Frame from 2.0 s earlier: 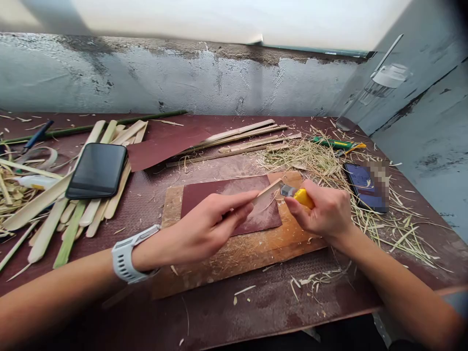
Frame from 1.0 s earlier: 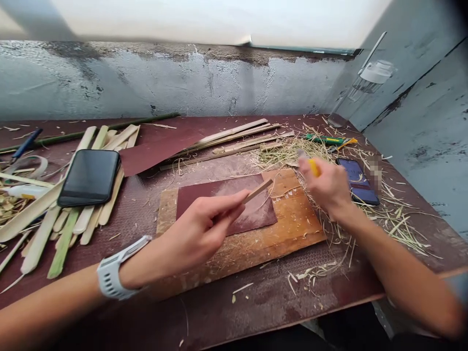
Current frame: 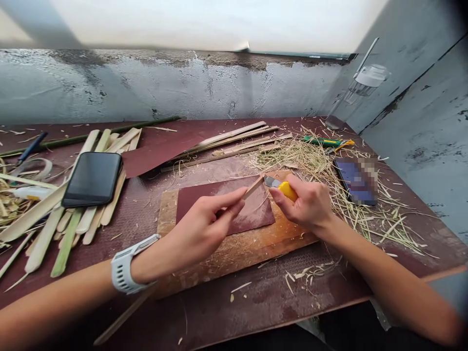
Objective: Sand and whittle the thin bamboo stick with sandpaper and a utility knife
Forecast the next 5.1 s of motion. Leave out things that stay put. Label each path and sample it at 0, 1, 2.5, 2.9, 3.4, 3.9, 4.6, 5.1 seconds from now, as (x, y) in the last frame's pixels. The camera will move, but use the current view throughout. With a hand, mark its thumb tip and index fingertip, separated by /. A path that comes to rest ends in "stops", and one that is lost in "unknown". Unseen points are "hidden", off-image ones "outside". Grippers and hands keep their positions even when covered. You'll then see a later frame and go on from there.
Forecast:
thin bamboo stick: (246, 195) (248, 197) (200, 240) (200, 245) (203, 238) (208, 227) (209, 215) (223, 195)
yellow utility knife: (286, 189) (283, 194) (271, 176) (267, 175) (279, 163) (290, 160) (282, 164) (287, 167)
left hand: (245, 206)/(255, 192) (243, 210)/(257, 192) (230, 179)/(237, 179) (230, 186)/(233, 186) (232, 191)/(231, 187) (240, 196)/(242, 196) (234, 186)/(231, 194) (236, 184)/(241, 186)
right hand: (269, 191)/(286, 195) (265, 197)/(286, 203) (280, 178)/(269, 178) (277, 184)/(267, 176) (287, 173)/(286, 177) (296, 172)/(292, 166) (291, 177)/(285, 170) (292, 177)/(294, 177)

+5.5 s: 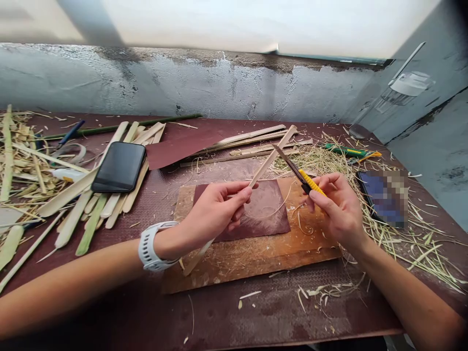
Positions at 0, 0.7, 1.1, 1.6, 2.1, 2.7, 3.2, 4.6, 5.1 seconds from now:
thin bamboo stick: (243, 197) (264, 191) (268, 197) (268, 203) (266, 202) (268, 201) (270, 204) (265, 209) (266, 206)
yellow utility knife: (304, 178) (302, 196) (303, 204) (298, 211) (307, 201) (300, 206) (308, 202) (321, 189) (309, 196)
left hand: (257, 190)/(259, 197) (266, 202)/(272, 199) (268, 208)/(276, 205) (269, 215)/(276, 217) (265, 214)/(275, 208) (263, 214)/(274, 205) (264, 217)/(273, 208) (265, 219)/(269, 225) (264, 218)/(274, 214)
right hand: (311, 192)/(321, 190) (297, 205)/(299, 190) (292, 207)/(296, 202) (287, 216)/(295, 217) (299, 198)/(303, 200) (291, 208)/(298, 211) (294, 204)/(300, 205) (303, 189)/(307, 193) (298, 196)/(306, 201)

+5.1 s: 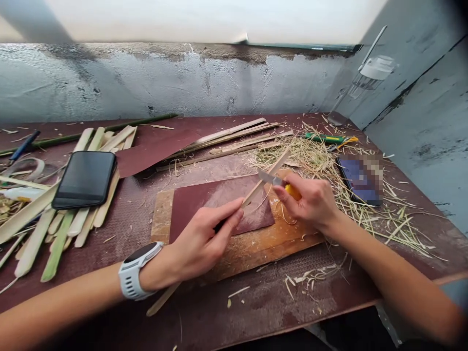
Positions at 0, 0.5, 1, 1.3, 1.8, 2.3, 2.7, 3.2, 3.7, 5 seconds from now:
thin bamboo stick: (244, 203) (245, 202) (241, 206) (234, 198) (242, 203) (247, 209) (244, 201) (240, 197) (235, 207) (240, 207)
yellow utility knife: (287, 187) (305, 172) (325, 158) (302, 174) (297, 180) (329, 155) (299, 181) (306, 173) (279, 199) (304, 174)
left hand: (241, 215)/(253, 209) (244, 213)/(252, 214) (244, 215)/(253, 203) (246, 204)/(250, 194) (244, 212)/(252, 203) (244, 215)/(255, 200) (242, 212)/(251, 199) (242, 205)/(251, 201) (247, 207)/(240, 215) (247, 212)/(245, 221)
right hand: (277, 189)/(286, 192) (291, 170)/(299, 176) (314, 151)/(316, 161) (289, 172)/(299, 179) (281, 181)/(293, 186) (309, 153)/(319, 170) (282, 183)/(296, 191) (295, 172)/(307, 182) (264, 203)/(278, 208) (283, 179)/(291, 186)

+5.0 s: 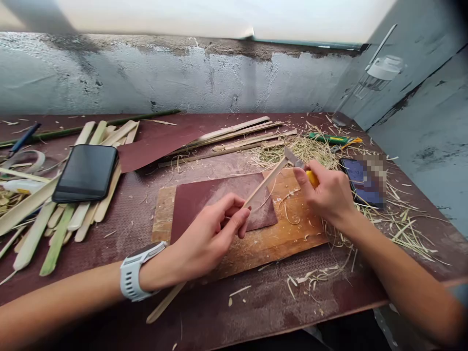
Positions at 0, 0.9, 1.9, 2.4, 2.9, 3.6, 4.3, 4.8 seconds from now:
thin bamboo stick: (244, 205) (247, 202) (246, 209) (248, 203) (245, 205) (257, 214) (238, 190) (227, 177)
yellow utility knife: (309, 174) (275, 207) (300, 180) (285, 197) (303, 178) (321, 165) (329, 168) (326, 173)
left hand: (251, 210)/(248, 219) (258, 207)/(253, 216) (251, 215)/(252, 228) (251, 213)/(250, 225) (254, 211)/(252, 227) (255, 226)/(261, 229) (240, 192)/(233, 207) (223, 181)/(212, 187)
right hand: (288, 177)/(295, 185) (261, 212)/(275, 216) (281, 186)/(289, 194) (270, 200)/(286, 204) (287, 178)/(296, 188) (306, 162)/(320, 177) (301, 171)/(298, 162) (292, 180)/(295, 175)

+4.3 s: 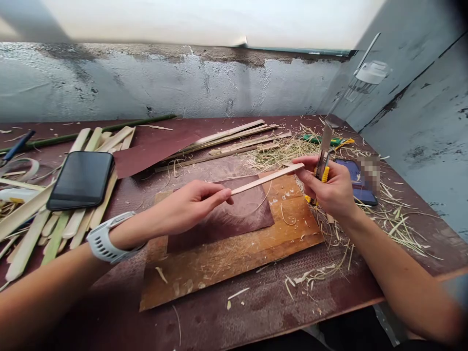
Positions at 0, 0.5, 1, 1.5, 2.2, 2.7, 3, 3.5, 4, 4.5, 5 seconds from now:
thin bamboo stick: (234, 192) (223, 180) (219, 174) (216, 203) (238, 193) (236, 186) (225, 175) (236, 188) (235, 183) (230, 181) (231, 190)
yellow utility knife: (322, 168) (319, 173) (317, 177) (299, 197) (287, 195) (285, 183) (318, 162) (281, 186) (284, 181) (290, 181) (331, 153)
left hand: (236, 194)/(230, 209) (219, 183)/(208, 190) (215, 175)/(211, 179) (238, 205)/(236, 209) (238, 202)/(245, 201) (237, 193)/(247, 191) (229, 188)/(231, 197) (238, 198)/(245, 190) (236, 194)/(241, 187) (228, 191)/(235, 182) (230, 198)/(238, 187)
right hand: (295, 171)/(292, 162) (287, 181)/(290, 175) (283, 185)/(287, 181) (272, 200)/(275, 199) (274, 197)/(286, 205) (270, 185)/(283, 188) (302, 157)/(310, 165) (271, 192)/(280, 197) (269, 184)/(281, 187) (277, 184)/(285, 189) (309, 152)/(316, 170)

